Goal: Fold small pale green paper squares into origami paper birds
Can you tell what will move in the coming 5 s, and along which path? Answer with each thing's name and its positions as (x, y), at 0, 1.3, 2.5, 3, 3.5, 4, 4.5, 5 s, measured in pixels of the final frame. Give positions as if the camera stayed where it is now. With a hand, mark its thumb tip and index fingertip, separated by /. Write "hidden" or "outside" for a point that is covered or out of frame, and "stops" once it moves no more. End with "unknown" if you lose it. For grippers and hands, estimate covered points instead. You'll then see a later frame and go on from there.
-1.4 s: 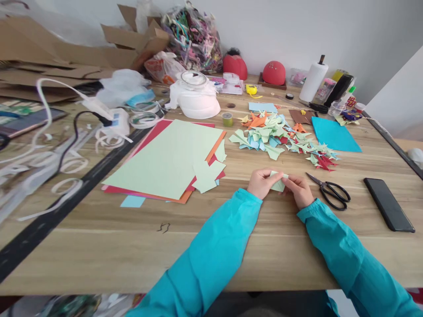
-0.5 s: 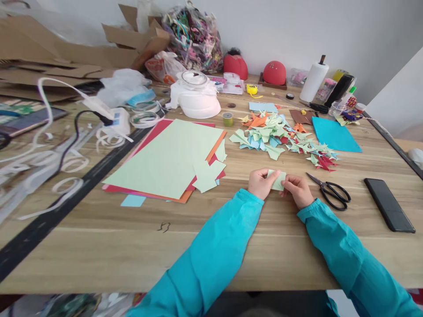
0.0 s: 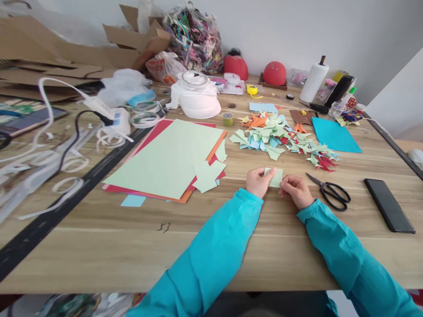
small folded pale green paper: (274, 177) (279, 172) (281, 176) (281, 180) stops
left hand: (278, 169)/(276, 176) (270, 161)/(277, 172) (284, 174)/(283, 174) (283, 175)/(281, 171) (283, 177)/(283, 175) (282, 175)/(281, 171) (280, 173)/(279, 171) (287, 177)/(283, 175)
right hand: (278, 184)/(282, 189) (282, 178)/(283, 187) (284, 176)/(283, 174) (284, 177)/(285, 172) (284, 177)/(285, 175) (286, 177)/(287, 174) (287, 177)/(287, 175) (287, 176)/(287, 171)

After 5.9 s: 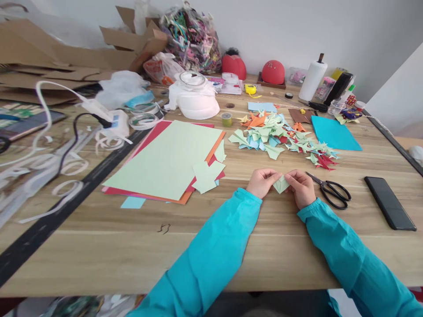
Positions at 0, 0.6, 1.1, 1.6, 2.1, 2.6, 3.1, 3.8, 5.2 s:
small folded pale green paper: (281, 184) (282, 185) (283, 189) (285, 190) (285, 195) (287, 196) (288, 193) (286, 192) (280, 187)
left hand: (284, 174)/(282, 178) (285, 175)/(282, 179) (287, 177)/(283, 181) (288, 178)/(284, 183) (287, 186)/(290, 187) (289, 187)/(289, 192) (290, 182)/(280, 190) (288, 179)/(284, 186) (283, 173)/(279, 179)
right hand: (286, 175)/(286, 179) (286, 176)/(286, 181) (284, 177)/(286, 185) (286, 176)/(294, 188) (283, 181)/(282, 190) (285, 181)/(292, 193) (289, 176)/(293, 188) (285, 177)/(285, 187) (284, 184)/(287, 184)

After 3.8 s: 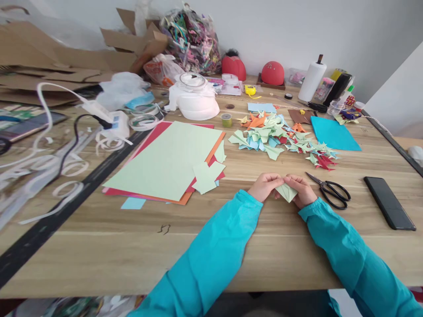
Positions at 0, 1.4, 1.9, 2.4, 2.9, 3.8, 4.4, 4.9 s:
small folded pale green paper: (286, 192) (279, 187) (283, 177) (278, 176) (279, 172) (280, 182) stops
left hand: (287, 179)/(284, 187) (283, 173)/(279, 179) (272, 169)/(270, 171) (284, 180)/(287, 174) (279, 171)/(281, 170) (282, 176)/(281, 172) (282, 177)/(283, 173) (282, 179)/(282, 176)
right hand: (284, 178)/(285, 188) (283, 184)/(287, 184) (287, 175)/(292, 179) (285, 177)/(283, 178) (284, 175)/(285, 174) (283, 177)/(284, 174) (286, 177)/(287, 175) (287, 179)/(287, 178)

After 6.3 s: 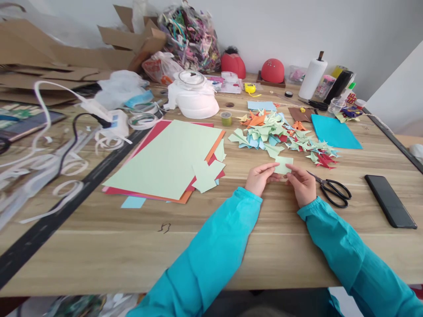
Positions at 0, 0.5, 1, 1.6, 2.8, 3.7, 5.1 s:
left hand: (277, 169)/(279, 165) (277, 173)/(280, 168) (279, 171)/(280, 169) (284, 173)/(280, 173) (285, 177)/(281, 182) (287, 183)/(282, 186) (293, 184)/(286, 188)
right hand: (288, 174)/(286, 165) (287, 178)/(281, 169) (281, 179)/(283, 173) (286, 173)/(287, 172) (289, 171)/(291, 170) stops

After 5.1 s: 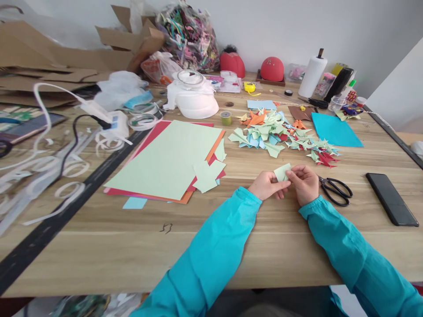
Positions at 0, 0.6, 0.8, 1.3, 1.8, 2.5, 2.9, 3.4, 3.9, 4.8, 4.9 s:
right hand: (287, 171)/(293, 171) (287, 171)/(293, 171) (289, 170)/(295, 170) (291, 168)/(296, 169) (290, 169)/(296, 169) (291, 169)/(296, 169) (286, 173)/(292, 172) (286, 173)/(287, 180) (283, 175)/(286, 183) stops

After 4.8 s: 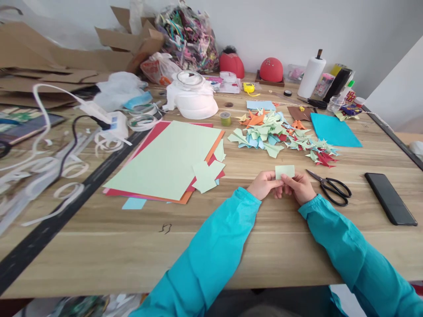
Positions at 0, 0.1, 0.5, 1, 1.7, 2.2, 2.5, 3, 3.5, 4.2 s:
small folded pale green paper: (285, 172) (285, 172) (285, 172) (284, 173) (281, 179) (283, 179) (282, 179) (277, 183) stops
left hand: (288, 183)/(285, 186) (288, 183)/(285, 186) (288, 182)/(283, 186) (287, 182)/(282, 186) (284, 191)/(280, 196) (283, 191)/(281, 194) (281, 191)/(278, 196) (283, 191)/(281, 195) (285, 192)/(280, 198) (286, 190)/(273, 203)
right hand: (282, 177)/(284, 186) (282, 178)/(285, 187) (287, 172)/(292, 190) (288, 169)/(290, 189) (282, 176)/(287, 200) (287, 173)/(292, 195) (287, 173)/(291, 196) (286, 173)/(285, 200) (278, 184)/(283, 202) (279, 181)/(286, 197)

